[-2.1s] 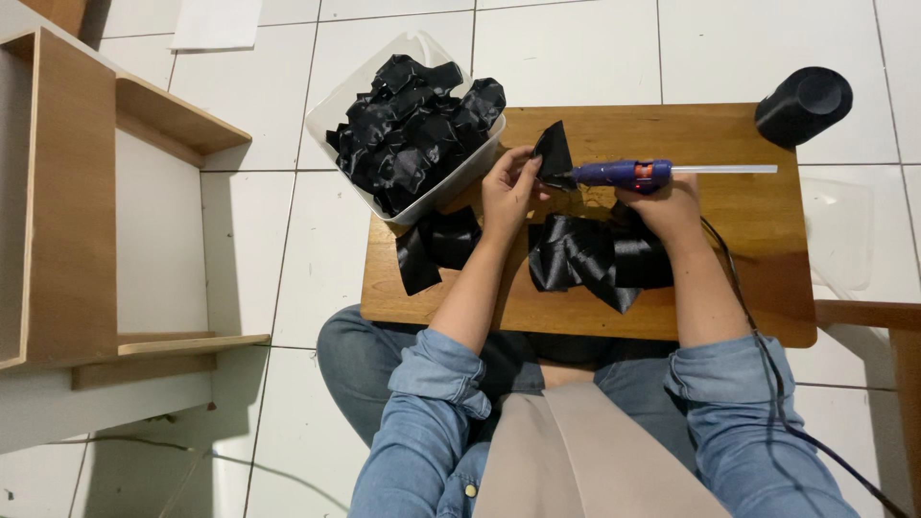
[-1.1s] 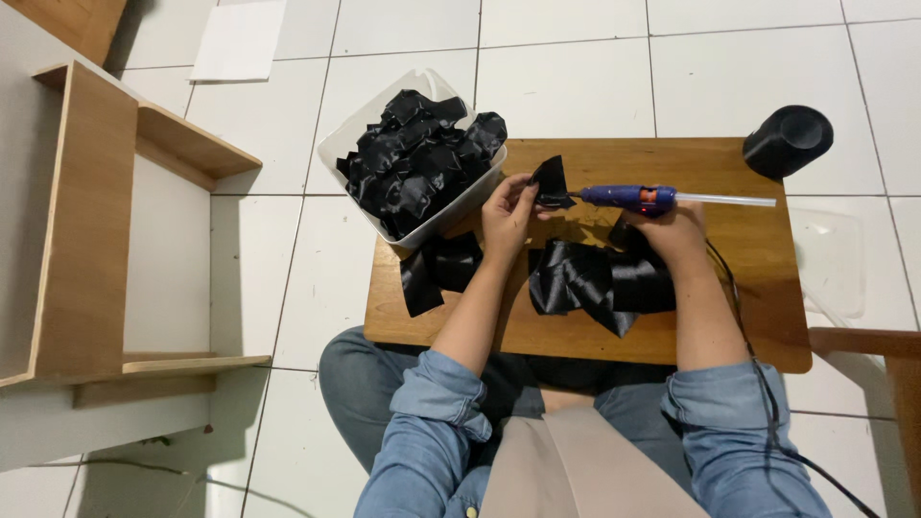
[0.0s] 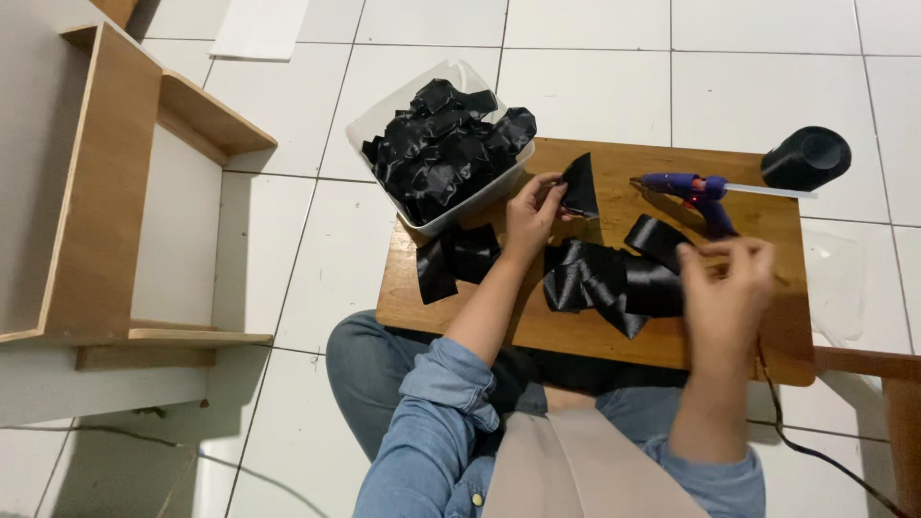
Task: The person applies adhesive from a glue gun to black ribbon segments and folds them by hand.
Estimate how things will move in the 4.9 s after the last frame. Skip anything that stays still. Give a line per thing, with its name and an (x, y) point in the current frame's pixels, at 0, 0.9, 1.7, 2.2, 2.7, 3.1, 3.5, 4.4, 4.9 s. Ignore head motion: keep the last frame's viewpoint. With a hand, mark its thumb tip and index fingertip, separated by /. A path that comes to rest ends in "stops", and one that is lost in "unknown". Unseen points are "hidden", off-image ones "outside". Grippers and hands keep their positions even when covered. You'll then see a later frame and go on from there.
black satin ribbon piece: (580, 187) (583, 179) (587, 175) (591, 172) (590, 171) (593, 172) (593, 175) (597, 227) (604, 176)
left hand: (563, 188)/(566, 181) (565, 190)/(547, 161) (583, 209)/(589, 201) (593, 209)/(590, 199) (591, 201)/(586, 195) (587, 196)/(560, 180) (584, 196)/(549, 180) (580, 206)/(567, 169) (592, 211)/(598, 204)
right hand: (686, 249)/(706, 254) (589, 213)/(621, 162) (595, 216)/(620, 176) (593, 208)/(605, 197) (593, 200)/(605, 198) (597, 195)/(624, 182) (594, 201)/(623, 179) (706, 199)/(610, 211) (709, 204)/(622, 182)

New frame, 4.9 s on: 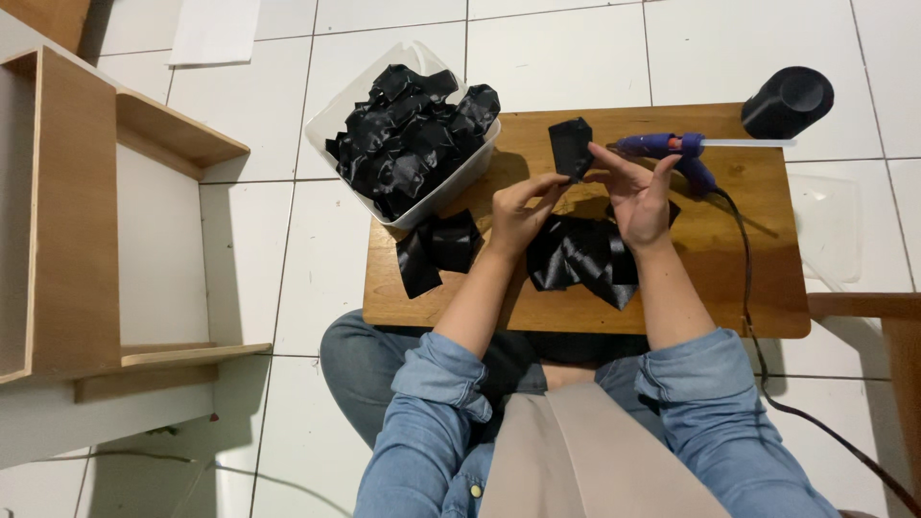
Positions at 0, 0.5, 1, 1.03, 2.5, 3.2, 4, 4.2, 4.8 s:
black satin ribbon piece: (571, 147) (573, 149) (578, 148) (578, 148) (575, 153) (567, 177) (424, 90) (394, 82) hidden
left hand: (563, 185)/(568, 177) (562, 178)/(565, 174) (565, 183)/(563, 175) (567, 183)/(563, 175) (559, 170)/(521, 154) (571, 159)/(570, 144) (417, 96)/(402, 78) (390, 94)/(377, 67) (549, 231)/(561, 209)
right hand: (681, 165)/(591, 150) (578, 178)/(585, 163) (575, 179)/(584, 172) (576, 178)/(585, 173) (572, 168)/(605, 172) (573, 191)/(596, 150) (596, 170)/(601, 157) (589, 176)/(595, 163) (606, 175)/(591, 168)

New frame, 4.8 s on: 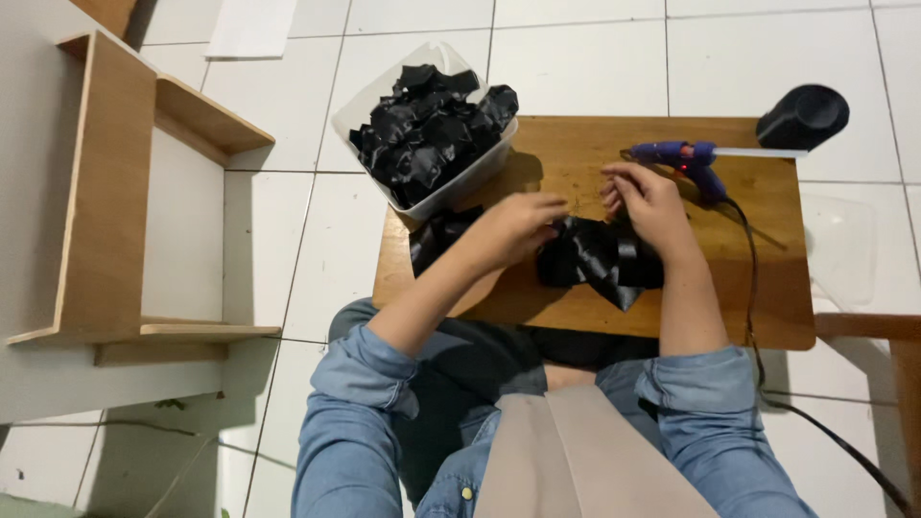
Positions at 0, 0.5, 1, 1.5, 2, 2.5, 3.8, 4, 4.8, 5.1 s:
purple hot glue gun: (682, 154) (682, 154) (679, 158) (676, 161) (686, 153) (685, 131) (684, 141) (681, 141) stops
black satin ribbon piece: hidden (609, 256) (595, 247) (555, 206) (552, 206) (551, 181) (562, 171) stops
left hand: (557, 231)/(570, 210) (595, 288)/(612, 248) (580, 265)/(591, 247) (529, 209)/(552, 189) (538, 202)/(561, 187) (569, 169)/(567, 159) (556, 162)/(552, 157) (548, 159)/(549, 156) (545, 167)/(547, 136) (541, 174)/(551, 138)
right hand: (615, 179)/(600, 172) (701, 207)/(733, 196) (663, 198)/(708, 164) (652, 198)/(673, 186) (672, 178)/(686, 171) (666, 150)/(684, 146) (664, 148)/(681, 158) (664, 150)/(677, 159) (657, 156)/(670, 149) (663, 154)/(678, 123)

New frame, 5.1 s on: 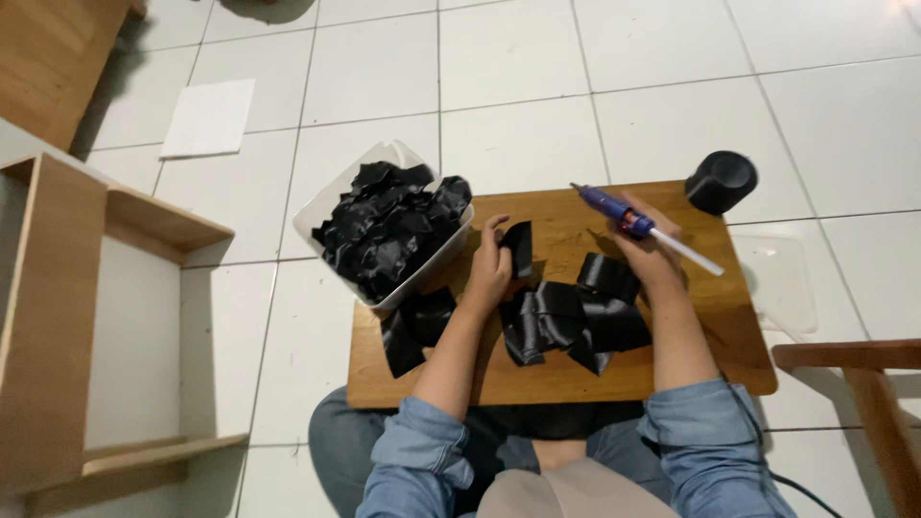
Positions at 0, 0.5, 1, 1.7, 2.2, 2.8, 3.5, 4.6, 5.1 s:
purple hot glue gun: (622, 214) (621, 215) (621, 217) (614, 225) (607, 229) (608, 229) (606, 238) (600, 242) (623, 219)
black satin ribbon piece: (518, 249) (532, 248) (536, 247) (528, 242) (528, 245) (528, 244) (514, 231) stops
left hand: (503, 252)/(508, 218) (520, 250)/(521, 237) (525, 245)/(516, 239) (520, 239)/(514, 237) (517, 239)/(513, 237) (516, 238)/(514, 237) (500, 228)/(500, 229) stops
right hand: (612, 225)/(620, 198) (610, 226)/(618, 223) (606, 229)/(617, 219) (588, 234)/(610, 233) (587, 243)/(605, 239) (588, 241)/(607, 235) (590, 255)/(608, 250) (586, 263)/(607, 258) (619, 230)/(628, 222)

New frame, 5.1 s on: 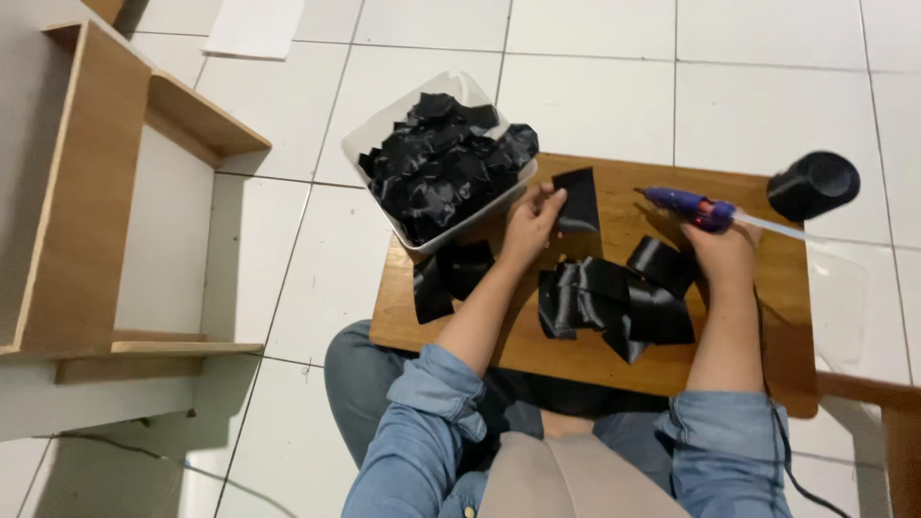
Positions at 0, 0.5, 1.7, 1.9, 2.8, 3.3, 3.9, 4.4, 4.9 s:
black satin ribbon piece: (576, 200) (575, 208) (576, 202) (578, 202) (618, 190) (618, 189) (621, 190) (609, 196) (613, 192)
left hand: (562, 194)/(557, 194) (562, 200)/(558, 206) (561, 198)/(560, 198) (561, 198)/(562, 198) (566, 205)/(572, 192) (577, 217)/(576, 223) (560, 214)/(579, 184) (593, 220)/(588, 195) (595, 227)/(593, 205)
right hand: (688, 221)/(700, 214) (661, 225)/(697, 218) (597, 227)/(600, 214) (596, 233)/(596, 223) (632, 223)/(632, 217) (631, 224)/(632, 218) (632, 222)/(631, 216) (617, 225)/(614, 219) (611, 222)/(619, 214)

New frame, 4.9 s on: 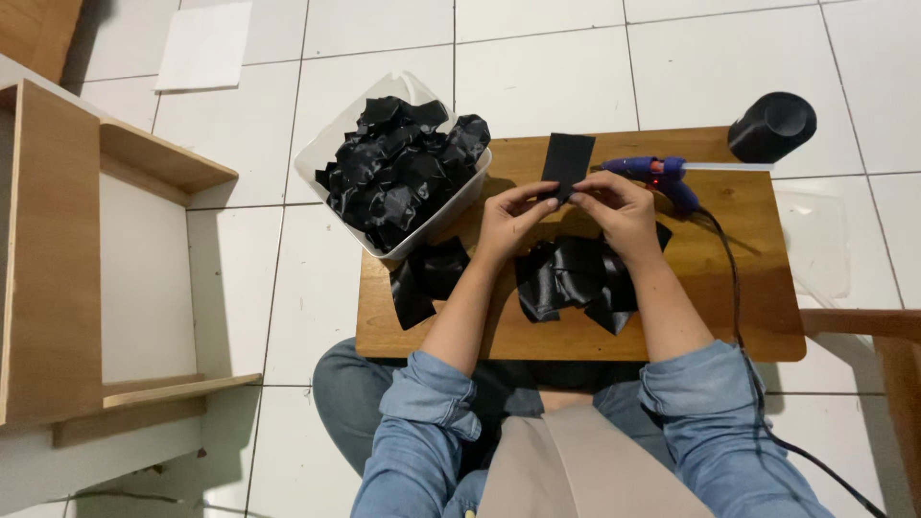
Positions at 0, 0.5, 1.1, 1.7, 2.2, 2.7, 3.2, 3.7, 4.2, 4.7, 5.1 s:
black satin ribbon piece: (567, 165) (568, 171) (569, 172) (566, 168) (571, 170) (562, 182) (534, 185) (558, 204) (547, 216) stops
left hand: (556, 203)/(551, 182) (561, 208)/(549, 180) (562, 205)/(551, 184) (561, 202)/(550, 181) (561, 204)/(554, 184) (541, 190)/(532, 175) (528, 180)/(524, 176) (558, 193)/(552, 187) (541, 185)/(542, 187) stops
right hand: (570, 196)/(575, 187) (565, 194)/(574, 190) (567, 193)/(574, 189) (558, 190)/(574, 179) (554, 192)/(561, 186) (556, 199)/(565, 196) (546, 209)/(551, 198) (568, 186)/(579, 175) (560, 200)/(555, 195) (559, 204)/(548, 198) (558, 205)/(544, 203)

